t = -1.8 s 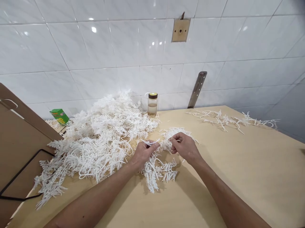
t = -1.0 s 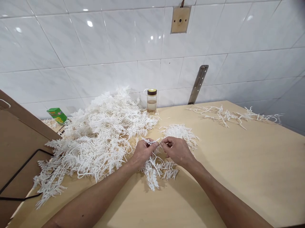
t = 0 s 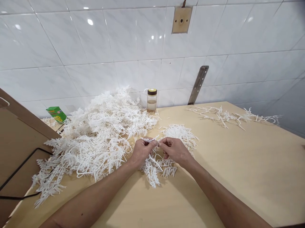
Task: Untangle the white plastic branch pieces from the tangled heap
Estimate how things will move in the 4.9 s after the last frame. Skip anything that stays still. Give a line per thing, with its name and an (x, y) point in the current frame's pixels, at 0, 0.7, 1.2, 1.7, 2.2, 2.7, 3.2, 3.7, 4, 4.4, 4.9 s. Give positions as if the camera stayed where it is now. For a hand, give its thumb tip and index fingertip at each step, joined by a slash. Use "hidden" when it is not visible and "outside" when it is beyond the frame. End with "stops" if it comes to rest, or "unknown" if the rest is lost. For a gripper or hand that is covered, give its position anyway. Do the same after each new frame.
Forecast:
right hand: (159, 143)/(160, 147) (161, 148)/(162, 151) (160, 147)/(162, 151) (172, 137)/(172, 137) (159, 143)/(159, 146) (160, 144)/(160, 146) (160, 147)/(161, 150) (159, 147)/(160, 150) (159, 149)/(159, 150) (167, 140)/(167, 139) (158, 145)/(158, 148)

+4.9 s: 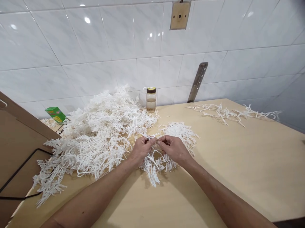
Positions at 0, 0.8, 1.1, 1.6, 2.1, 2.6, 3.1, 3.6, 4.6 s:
white plastic branch: (162, 161) (162, 159) (161, 154) (161, 152) (162, 150) (164, 150) (169, 148) (173, 138) (178, 136)
white plastic branch piece: hidden hidden hidden hidden hidden (147, 166) (140, 166) (146, 166) (154, 162)
left hand: (159, 138)/(154, 145) (158, 137)/(156, 145) (153, 132)/(154, 141) (145, 128)/(153, 136) (157, 139)/(157, 138) (152, 134)/(153, 136) (158, 138)/(157, 147) (159, 147)/(158, 153) (160, 151)/(161, 152)
right hand: (158, 143)/(158, 146) (166, 136)/(166, 139) (168, 133)/(166, 138) (164, 143)/(164, 144) (165, 139)/(166, 141) (167, 137)/(167, 139) (174, 140)/(174, 141) (184, 127)/(184, 128) (195, 123)/(194, 124)

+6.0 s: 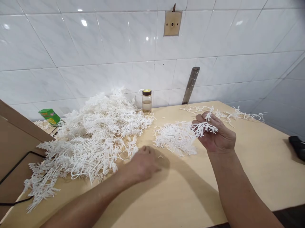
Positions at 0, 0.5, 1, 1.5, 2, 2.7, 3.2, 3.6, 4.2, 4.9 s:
white plastic branch: (183, 135) (188, 136) (164, 141) (153, 136) (150, 142) (153, 143) (151, 144) stops
right hand: (209, 119)/(208, 121) (213, 120)/(209, 120) (184, 127)/(181, 126) (167, 128)/(168, 127) (161, 144)/(165, 148) (161, 148)/(163, 147) (162, 146)/(163, 151) (163, 146)/(163, 148) (162, 145)/(164, 153) (160, 149)/(161, 150)

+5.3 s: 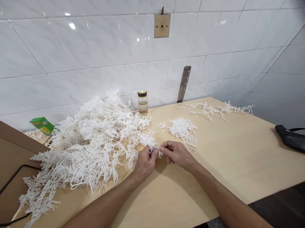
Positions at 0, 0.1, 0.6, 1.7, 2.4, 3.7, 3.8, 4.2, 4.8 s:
white plastic branch: (149, 142) (149, 142) (149, 140) (154, 136) stops
left hand: (157, 150)/(154, 155) (157, 150)/(154, 155) (157, 146)/(154, 152) (158, 143)/(157, 148) (159, 145)/(157, 149) (160, 144)/(156, 150) stops
right hand: (160, 148)/(161, 151) (160, 149)/(160, 152) (161, 144)/(160, 148) (173, 130)/(172, 133) (163, 143)/(162, 146) (164, 144)/(163, 147) (164, 144)/(163, 147) (168, 140)/(169, 141) (162, 143)/(163, 147)

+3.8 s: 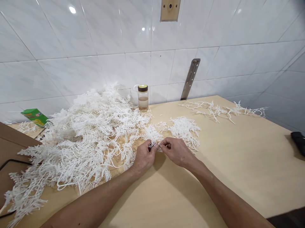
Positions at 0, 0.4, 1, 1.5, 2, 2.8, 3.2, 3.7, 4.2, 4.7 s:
white plastic branch: (152, 136) (153, 136) (152, 135) (153, 136) (152, 135) (152, 132) (152, 133) (151, 134) (147, 130) (149, 131)
right hand: (163, 146)/(162, 149) (167, 141)/(169, 143) (160, 145)/(161, 149) (159, 146)/(163, 153) (160, 148)/(162, 151) (159, 144)/(159, 147) (173, 134)/(172, 133) (159, 145)/(159, 150) (162, 143)/(164, 146) (162, 141)/(160, 140)

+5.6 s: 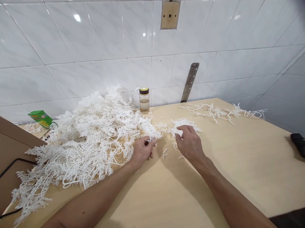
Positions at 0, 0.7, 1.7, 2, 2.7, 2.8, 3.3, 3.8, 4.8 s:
white plastic branch: (150, 132) (151, 134) (157, 137) (156, 138) stops
left hand: (157, 140)/(154, 147) (156, 148)/(157, 149) (163, 143)/(158, 145) (165, 147)/(158, 152) (163, 144)/(158, 148) (163, 144)/(158, 148) (163, 144)/(157, 150) (163, 144)/(157, 149) (160, 143)/(156, 150)
right hand: (177, 134)/(175, 131) (158, 141)/(158, 143) (162, 140)/(162, 143) (163, 137)/(162, 141) (162, 144)/(162, 147) (163, 144)/(162, 146) (164, 143)/(163, 147) (179, 133)/(177, 133) (172, 137)/(170, 139)

